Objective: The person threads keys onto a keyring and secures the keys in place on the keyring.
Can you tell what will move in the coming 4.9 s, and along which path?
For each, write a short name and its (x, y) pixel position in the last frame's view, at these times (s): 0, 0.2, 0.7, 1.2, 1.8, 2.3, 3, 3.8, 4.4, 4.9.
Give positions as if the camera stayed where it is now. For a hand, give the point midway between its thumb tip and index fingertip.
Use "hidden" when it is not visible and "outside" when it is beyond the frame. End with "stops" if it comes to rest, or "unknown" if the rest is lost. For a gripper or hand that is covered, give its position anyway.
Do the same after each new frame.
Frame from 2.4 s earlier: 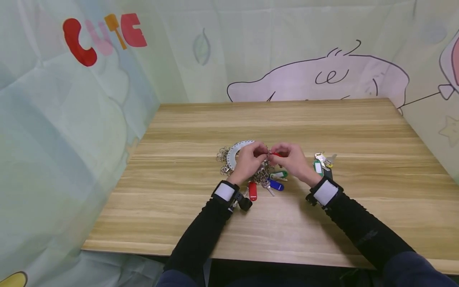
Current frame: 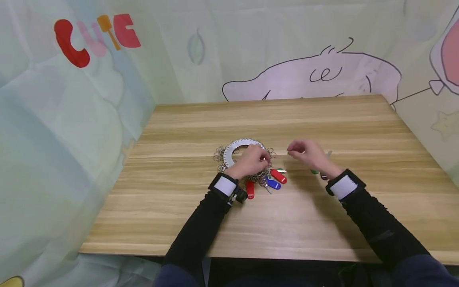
key with green tag: (314, 171) (314, 171) (314, 165) (308, 160) (290, 162) (281, 165) (280, 167) (279, 168) (277, 168) (277, 164)
right hand: (279, 153) (300, 145) (301, 155) (296, 150) (270, 155) (262, 160) stops

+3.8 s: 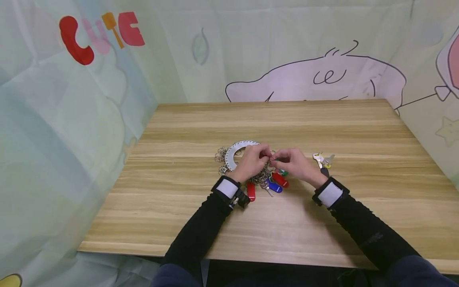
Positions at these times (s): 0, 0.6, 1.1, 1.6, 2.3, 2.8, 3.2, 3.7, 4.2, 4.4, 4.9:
key with green tag: (283, 171) (281, 171) (281, 167) (279, 157) stops

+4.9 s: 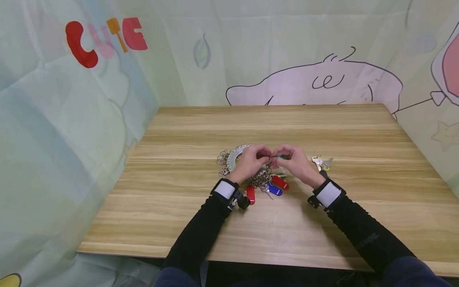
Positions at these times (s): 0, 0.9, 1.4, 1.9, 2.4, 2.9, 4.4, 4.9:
key with green tag: (281, 159) (281, 159) (281, 159) (282, 158) (281, 158) (282, 158) (289, 156) (281, 170)
right hand: (263, 158) (263, 158) (263, 157) (263, 157) (263, 156) (263, 157) (274, 150) (271, 165)

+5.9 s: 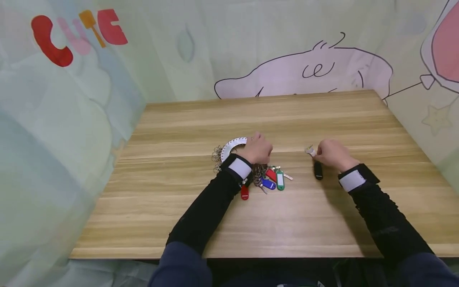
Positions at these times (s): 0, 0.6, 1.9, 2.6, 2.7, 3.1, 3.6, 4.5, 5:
key with black tag: (318, 170) (321, 161) (281, 160) (277, 160) (277, 160) (277, 161) (280, 162) (273, 162) (270, 162)
right hand: (306, 160) (306, 151) (261, 152) stops

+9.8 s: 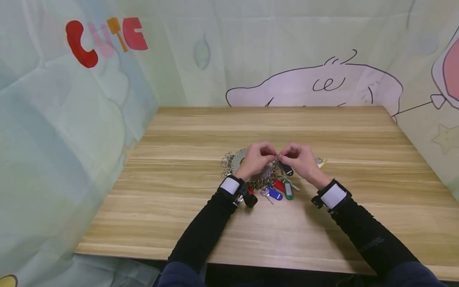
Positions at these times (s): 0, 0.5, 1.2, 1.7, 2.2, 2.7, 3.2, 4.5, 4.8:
key with black tag: (287, 169) (287, 169) (288, 168) (291, 168) (292, 163) (293, 180) (297, 171) hidden hidden
key with yellow tag: (321, 163) (321, 163) (321, 163) (321, 163) (321, 163) (321, 163) (321, 163) (295, 166) (294, 167)
left hand: (267, 155) (267, 155) (268, 155) (266, 154) (267, 155) (273, 165) (269, 163) (272, 155) (272, 155)
right hand: (270, 156) (269, 156) (270, 155) (271, 158) (276, 154) (279, 165) (318, 153) (272, 156) (273, 158)

